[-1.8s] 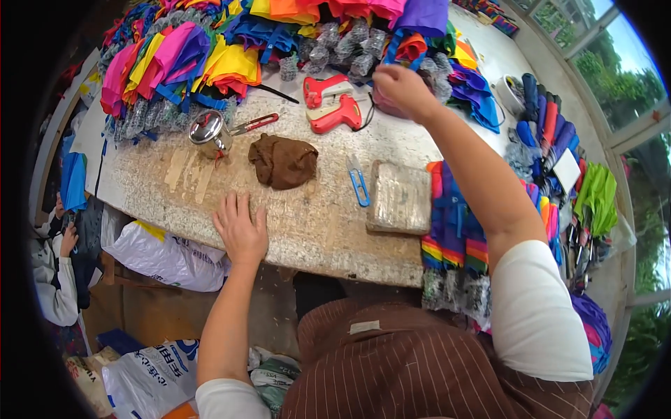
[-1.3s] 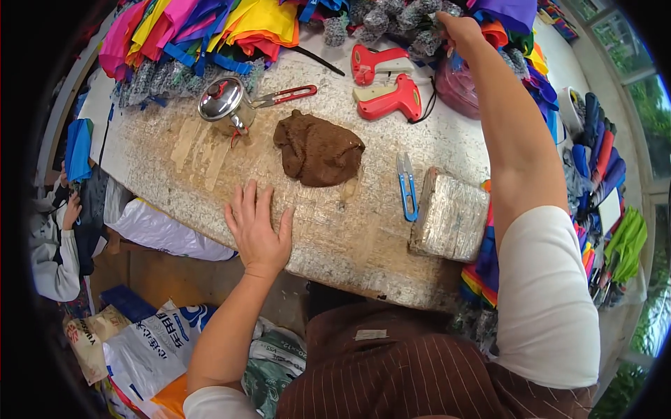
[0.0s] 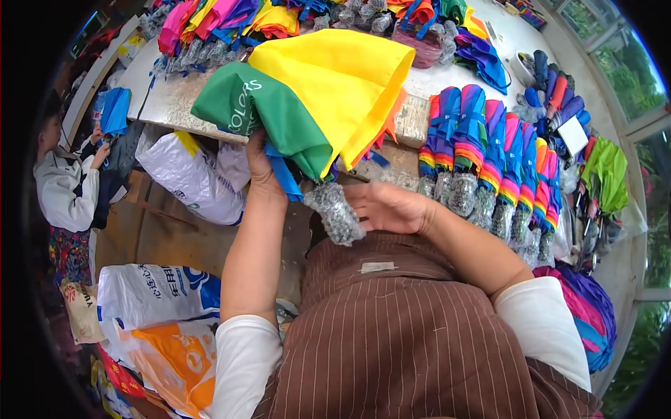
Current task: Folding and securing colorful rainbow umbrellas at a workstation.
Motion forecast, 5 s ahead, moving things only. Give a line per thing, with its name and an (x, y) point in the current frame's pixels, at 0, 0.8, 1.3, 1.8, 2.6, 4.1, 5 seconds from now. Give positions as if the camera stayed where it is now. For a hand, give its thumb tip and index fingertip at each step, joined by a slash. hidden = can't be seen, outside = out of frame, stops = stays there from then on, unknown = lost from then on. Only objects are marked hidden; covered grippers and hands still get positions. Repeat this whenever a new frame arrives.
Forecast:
rainbow umbrella with white lettering: (312, 110) (359, 106) (317, 93) (294, 121) (158, 209) (281, 174) (256, 203)
left hand: (253, 125)/(281, 105) (330, 141)/(325, 120) (197, 161)/(204, 151) (185, 190)/(188, 188) (252, 226)/(227, 182) (255, 359)/(291, 250) (259, 182)/(223, 113)
right hand: (373, 177)/(330, 196) (353, 227)/(329, 199) (358, 153)/(353, 148) (355, 126)/(349, 108) (297, 145)/(271, 111) (357, 120)/(353, 104) (341, 135)/(326, 103)

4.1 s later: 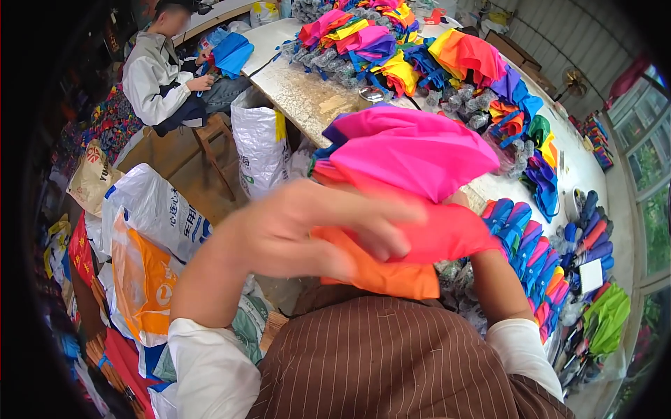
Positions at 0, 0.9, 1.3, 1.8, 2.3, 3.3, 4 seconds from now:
rainbow umbrella with white lettering: (404, 194) (397, 198) (403, 198) (401, 188) (421, 216) (443, 175) (430, 180)
left hand: (361, 268)/(402, 229) (367, 192)/(379, 140) (369, 181)/(368, 173) (292, 147)/(301, 157) (314, 148)/(333, 150) (258, 104)/(270, 103) (347, 140)/(340, 157)
right hand: (427, 192)/(429, 177) (415, 195)/(415, 168) (408, 195)/(407, 180) (453, 176)/(456, 166) (443, 184)/(440, 186) (441, 173)/(406, 165) (399, 198)/(379, 193)

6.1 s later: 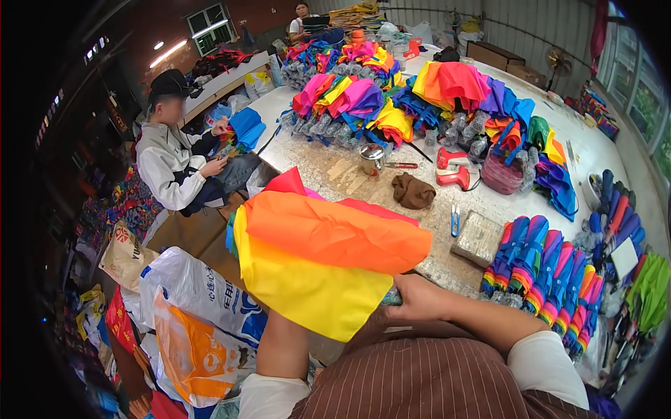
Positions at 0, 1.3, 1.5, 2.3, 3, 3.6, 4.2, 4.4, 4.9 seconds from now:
rainbow umbrella with white lettering: (320, 251) (358, 296) (356, 299) (356, 307) (367, 303) (357, 262) (346, 248) (351, 276) (341, 277)
left hand: (262, 240)/(294, 179) (353, 315)/(328, 281) (362, 322)/(337, 287) (356, 339)/(337, 304) (356, 317)/(338, 278) (347, 229)/(320, 185) (328, 239)/(297, 193) (333, 258)/(318, 215) (318, 255)/(306, 223)
right hand: (378, 313)/(372, 292) (419, 272)/(422, 263) (399, 304)/(393, 285) (409, 329)/(410, 320) (405, 229)/(384, 220) (375, 287)/(344, 267) (358, 287)/(359, 243) (361, 310)/(347, 277) (393, 288)/(388, 280)

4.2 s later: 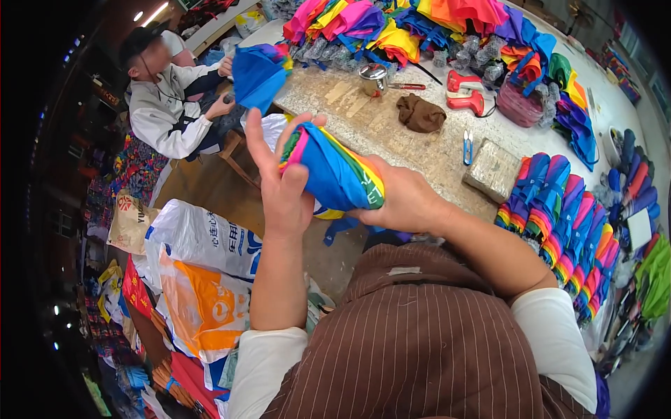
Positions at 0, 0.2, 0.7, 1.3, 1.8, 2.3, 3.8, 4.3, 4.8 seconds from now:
rainbow umbrella with white lettering: (338, 175) (345, 208) (335, 211) (327, 276) (306, 289) (350, 190) (308, 203) (343, 208) (320, 221)
left hand: (307, 164)/(272, 114) (319, 188)/(303, 139) (303, 186)/(290, 149) (427, 224)/(400, 145) (385, 184)/(342, 140) (330, 186)/(297, 113) (238, 171)/(278, 144) (269, 174)/(310, 160) (311, 162)/(307, 152)
right hand: (355, 221)/(356, 169) (359, 250)/(343, 210) (398, 221)/(392, 212) (397, 242)/(389, 177) (387, 244)/(377, 213) (381, 198)/(384, 172) unknown

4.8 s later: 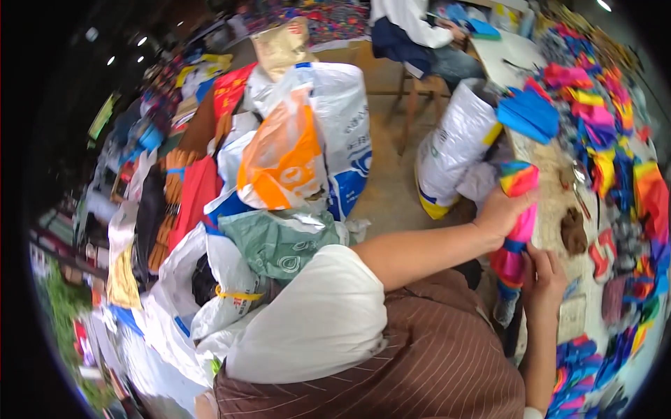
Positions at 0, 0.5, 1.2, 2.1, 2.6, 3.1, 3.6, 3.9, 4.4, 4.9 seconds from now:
rainbow umbrella with white lettering: (515, 233) (557, 273) (595, 401) outside outside stops
loose rainbow umbrella: hidden hidden hidden hidden (623, 174) (623, 174) (618, 168) (623, 168) (644, 131) (508, 136)
left hand: (537, 189)/(533, 176) (602, 252)/(604, 211) (543, 189)/(552, 202) (529, 214)/(533, 221) (535, 240)/(533, 241) (537, 226)/(543, 208) (537, 225)/(542, 209) (537, 226)/(543, 210) (530, 154)/(535, 158) (490, 113)/(513, 114)
right hand: (528, 259)/(531, 251) (544, 300)/(540, 259) (585, 391)/(589, 392) outside (597, 393)/(609, 399) (605, 236)/(611, 237) (611, 198)/(607, 213) (622, 196)/(615, 199) (647, 184)/(627, 170) (549, 212)/(507, 203)

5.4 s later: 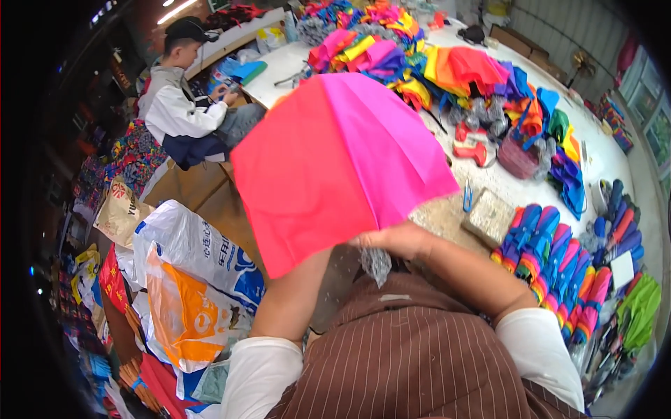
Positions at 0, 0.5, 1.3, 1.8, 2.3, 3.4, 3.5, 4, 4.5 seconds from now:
loose rainbow umbrella: (341, 170) (406, 128) (445, 167) (413, 204) (403, 224) (427, 199) (480, 187) (466, 221) (353, 217)
left hand: (312, 175)/(326, 162) (280, 189)/(292, 189) (350, 236)/(348, 200) (341, 229)/(358, 219) (369, 216)/(367, 210) (212, 103)/(260, 70) (298, 95)/(339, 86) (339, 156)/(345, 161) (336, 181)/(360, 168)
right hand: (353, 241)/(344, 219) (412, 193)/(409, 197) (455, 208)/(454, 181) (459, 204)/(458, 186) (453, 213)/(452, 208) (461, 212)/(459, 180) (470, 214)/(467, 185) (483, 287)/(464, 284) (396, 283)/(385, 288)

